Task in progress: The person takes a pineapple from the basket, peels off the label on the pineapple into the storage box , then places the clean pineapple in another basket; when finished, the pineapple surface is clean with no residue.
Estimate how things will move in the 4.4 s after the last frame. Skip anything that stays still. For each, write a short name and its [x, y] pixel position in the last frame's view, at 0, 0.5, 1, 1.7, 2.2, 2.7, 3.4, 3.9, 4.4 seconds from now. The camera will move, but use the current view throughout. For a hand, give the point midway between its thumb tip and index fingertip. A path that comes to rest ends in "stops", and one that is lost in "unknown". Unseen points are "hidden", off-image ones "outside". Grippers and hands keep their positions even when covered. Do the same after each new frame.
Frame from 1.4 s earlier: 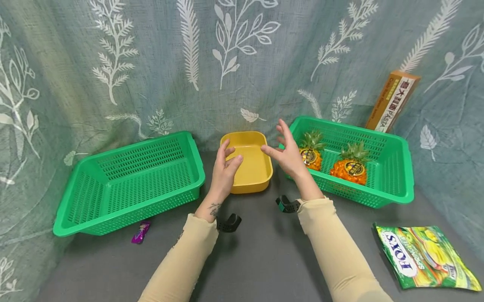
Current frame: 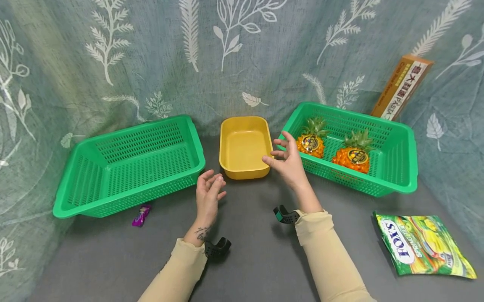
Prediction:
small orange pineapple: [353, 156] [353, 156] [353, 156] [353, 156] [353, 156] [353, 156] [353, 152] [353, 152] [355, 143]
round black and gold label: [358, 156] [358, 156] [358, 156] [358, 156] hidden hidden hidden hidden [359, 133]
left hand: [209, 173] [188, 173] [178, 177] [174, 176] stops
right hand: [263, 143] [271, 141] [283, 137] [313, 130] [347, 132] [346, 140] [339, 147] [342, 143] [343, 129]

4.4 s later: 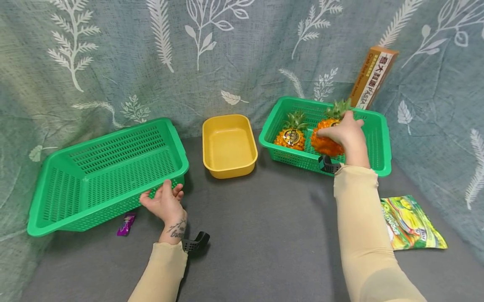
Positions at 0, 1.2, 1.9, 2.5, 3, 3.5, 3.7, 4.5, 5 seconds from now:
small orange pineapple: [329, 134] [236, 196] [242, 213] [241, 216] [238, 212] [242, 214] [241, 214] [234, 202] [235, 195]
round black and gold label: [334, 125] [248, 191] [251, 207] [250, 208] [251, 205] [252, 209] [252, 208] [244, 193] [246, 186]
left hand: [153, 183] [152, 183] [153, 183] [186, 191] [197, 200] [196, 202] [196, 203] [190, 197] [194, 192]
right hand: [320, 122] [232, 195] [236, 212] [235, 216] [238, 207] [250, 206] [248, 208] [242, 192] [244, 186]

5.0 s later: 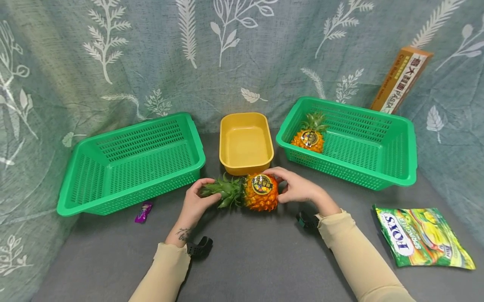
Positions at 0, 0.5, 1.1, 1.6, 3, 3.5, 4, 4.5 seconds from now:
round black and gold label: [262, 185] [264, 181] [263, 181] [263, 182] [262, 174] [263, 157] [253, 143] [251, 158]
right hand: [259, 184] [262, 178] [256, 173] [256, 175] [257, 176] [258, 158] [247, 146] [246, 158]

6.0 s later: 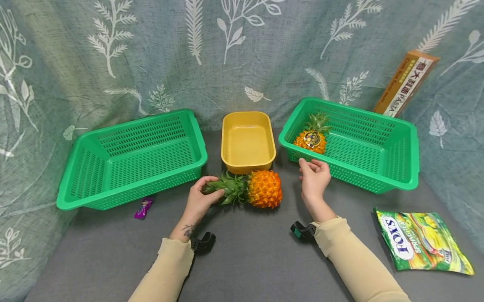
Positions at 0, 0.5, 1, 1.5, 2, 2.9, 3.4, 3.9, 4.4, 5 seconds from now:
small orange pineapple: [256, 190] [257, 189] [257, 189] [259, 187] [258, 190] [231, 217] [226, 213] stops
left hand: [213, 184] [213, 183] [238, 178] [267, 178] [263, 190] [223, 222] [220, 203] [208, 203] [216, 207] [214, 208]
right hand: [294, 159] [309, 157] stops

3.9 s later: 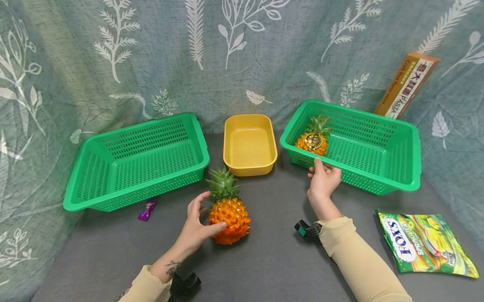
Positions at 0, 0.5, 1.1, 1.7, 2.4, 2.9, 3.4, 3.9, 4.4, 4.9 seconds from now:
small orange pineapple: [228, 215] [228, 214] [228, 215] [227, 217] [205, 160] [178, 138] [172, 145] [184, 154] stops
left hand: [210, 205] [218, 208] [216, 209] [216, 212] [191, 155] [168, 130] [167, 136] [173, 139] [173, 133] [187, 166]

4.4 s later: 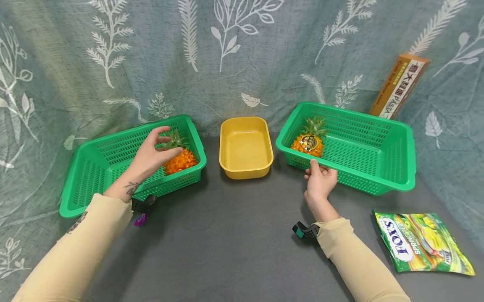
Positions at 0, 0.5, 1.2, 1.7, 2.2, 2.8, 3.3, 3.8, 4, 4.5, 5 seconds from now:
left hand: [168, 137] [183, 170] [179, 183] [171, 181] [170, 179] stops
right hand: [306, 159] [306, 159] [306, 160] [306, 160] [306, 160] [294, 163] [270, 159] [286, 122] [292, 118] [303, 125] [295, 132]

